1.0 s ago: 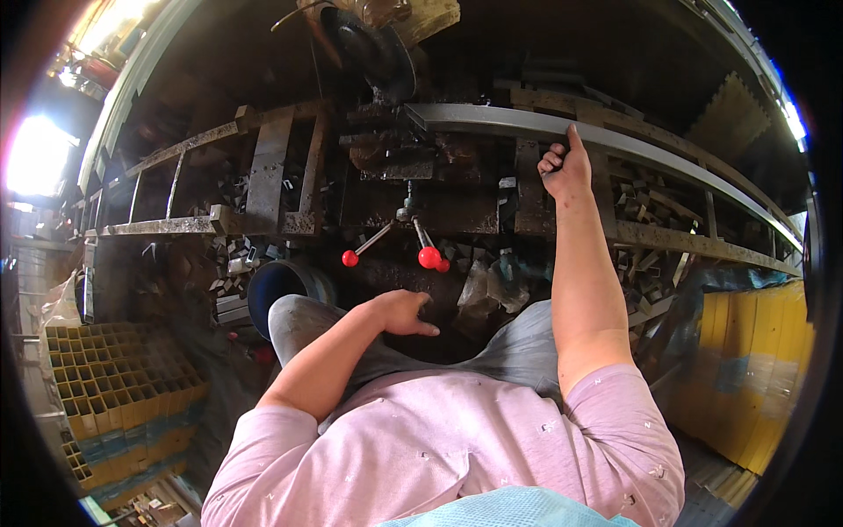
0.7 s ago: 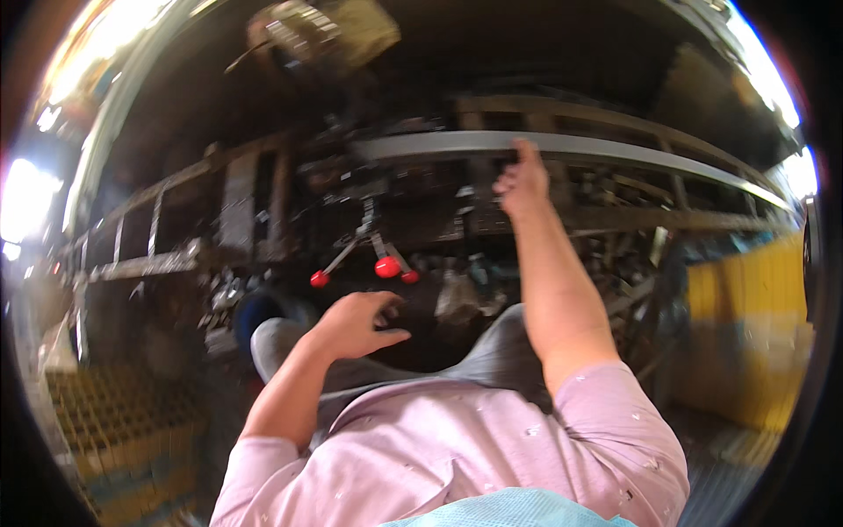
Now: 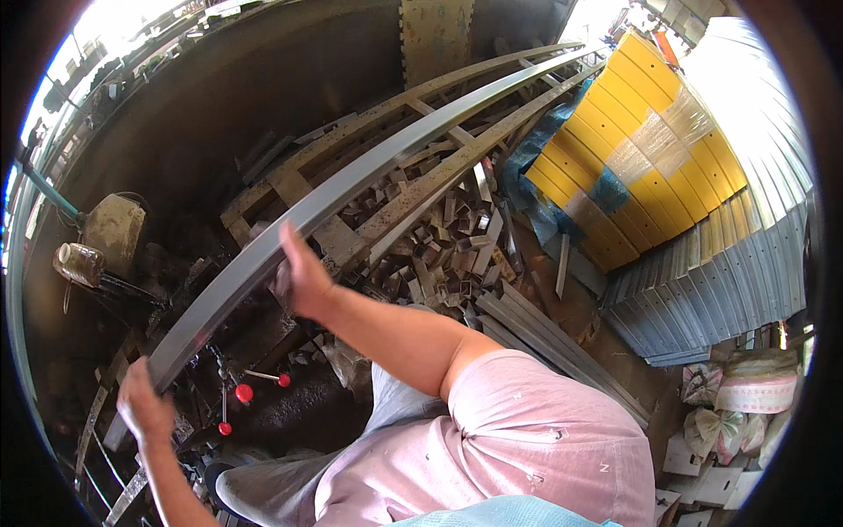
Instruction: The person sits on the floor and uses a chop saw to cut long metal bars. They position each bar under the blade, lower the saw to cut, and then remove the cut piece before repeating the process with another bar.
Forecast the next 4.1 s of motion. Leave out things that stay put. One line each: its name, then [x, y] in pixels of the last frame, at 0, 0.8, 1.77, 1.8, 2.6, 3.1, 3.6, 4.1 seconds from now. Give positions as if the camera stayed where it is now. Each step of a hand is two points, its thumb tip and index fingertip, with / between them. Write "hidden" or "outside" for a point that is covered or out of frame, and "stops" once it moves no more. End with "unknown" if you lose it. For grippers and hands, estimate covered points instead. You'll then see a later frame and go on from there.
long silver square metal bar: [337, 188] [263, 311] [209, 267] [207, 272] [199, 292] [190, 303] [174, 327] [159, 350]
left hand: [156, 395]/[140, 360] [157, 475]/[135, 449] [128, 381]/[126, 363] [129, 382]/[126, 364] [128, 400]/[123, 394] [155, 352]/[150, 339] [157, 366]/[149, 354] [131, 397]/[119, 388]
right hand: [290, 223]/[259, 241] [404, 166]/[383, 174] [269, 217]/[284, 219] [273, 210]/[289, 211] [256, 215]/[276, 195] [323, 163]/[347, 151] [326, 164]/[343, 156] [282, 199]/[300, 184]

